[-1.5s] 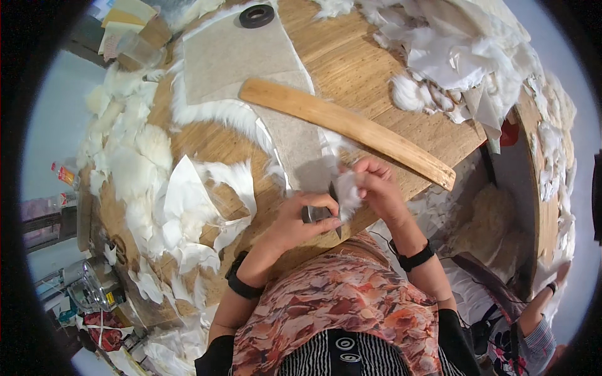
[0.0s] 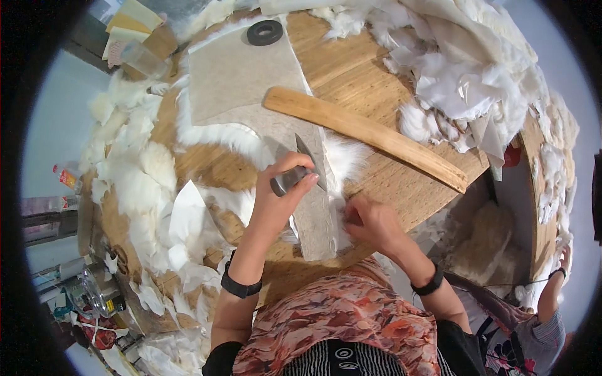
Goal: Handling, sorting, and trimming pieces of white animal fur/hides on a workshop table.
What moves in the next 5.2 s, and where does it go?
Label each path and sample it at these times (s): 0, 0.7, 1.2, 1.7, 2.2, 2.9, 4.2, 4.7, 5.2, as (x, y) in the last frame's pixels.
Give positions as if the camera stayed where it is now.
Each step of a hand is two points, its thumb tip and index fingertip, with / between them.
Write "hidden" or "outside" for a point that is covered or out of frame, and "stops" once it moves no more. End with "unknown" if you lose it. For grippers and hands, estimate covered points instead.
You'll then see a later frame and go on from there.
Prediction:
fur-cutting knife with dark handle: (301, 169) (312, 173) (317, 183) (319, 187) (316, 175) (307, 239) (358, 114) (369, 115) (378, 116)
black ring weight: (264, 33) (264, 33) (264, 33) (264, 33) (264, 33) (264, 33) (264, 33) (264, 33) (269, 117)
beige pattern template: (252, 97) (252, 97) (252, 97) (252, 97) (252, 97) (252, 97) (263, 103) (223, 165) (209, 162)
shaped white fur panel: (240, 138) (240, 138) (240, 138) (240, 138) (240, 138) (240, 138) (243, 142) (234, 168) (215, 167)
left hand: (316, 179)/(310, 171) (323, 185)/(319, 176) (329, 192)/(324, 184) (328, 197)/(323, 189) (328, 184)/(324, 172) (333, 249)/(335, 232) (310, 214)/(290, 191) (182, 287)/(167, 270) (238, 219)/(216, 197)
right hand: (351, 219)/(355, 202) (345, 202)/(341, 192) (346, 199)/(345, 193) (346, 198)/(345, 188) (352, 232)/(347, 225) (319, 271)/(301, 219) (356, 115)/(364, 103) (358, 114)/(357, 95) (280, 136)/(267, 101)

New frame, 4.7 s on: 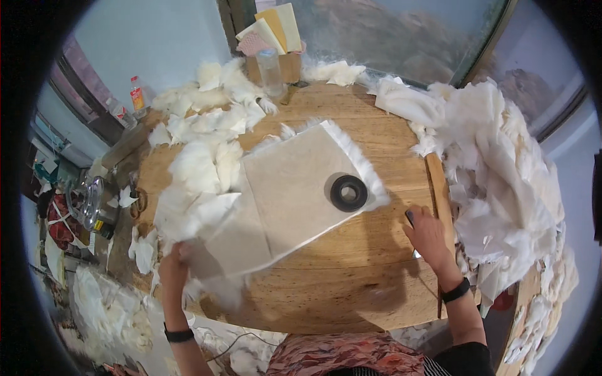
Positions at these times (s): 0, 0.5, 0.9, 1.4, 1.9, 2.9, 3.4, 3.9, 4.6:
black ring weight: (348, 193) (343, 193) (394, 166) stops
beige pattern template: (282, 202) (279, 196) (286, 186) (316, 237) (321, 232) (455, 130) stops
shaped white fur panel: (287, 209) (280, 201) (289, 190) (314, 242) (311, 237) (344, 231) stops
large white hide with beige backing: (494, 164) (494, 164) (494, 164) (494, 164) (494, 164) (512, 204) (519, 213) (514, 209) (512, 211)
left hand: (182, 265)/(179, 244) (272, 251)/(269, 225) (278, 241)/(277, 221) (300, 293)/(303, 287) (288, 289)/(286, 273) (331, 287)/(320, 267) (329, 291)/(318, 270) unknown
right hand: (406, 226)/(413, 212) (342, 211)/(348, 178) (345, 192)/(347, 178) (385, 260)/(391, 244) (379, 228)/(384, 226) (535, 204)/(546, 195) (477, 205)/(482, 191) (544, 167)/(542, 159) (477, 111)/(492, 100)

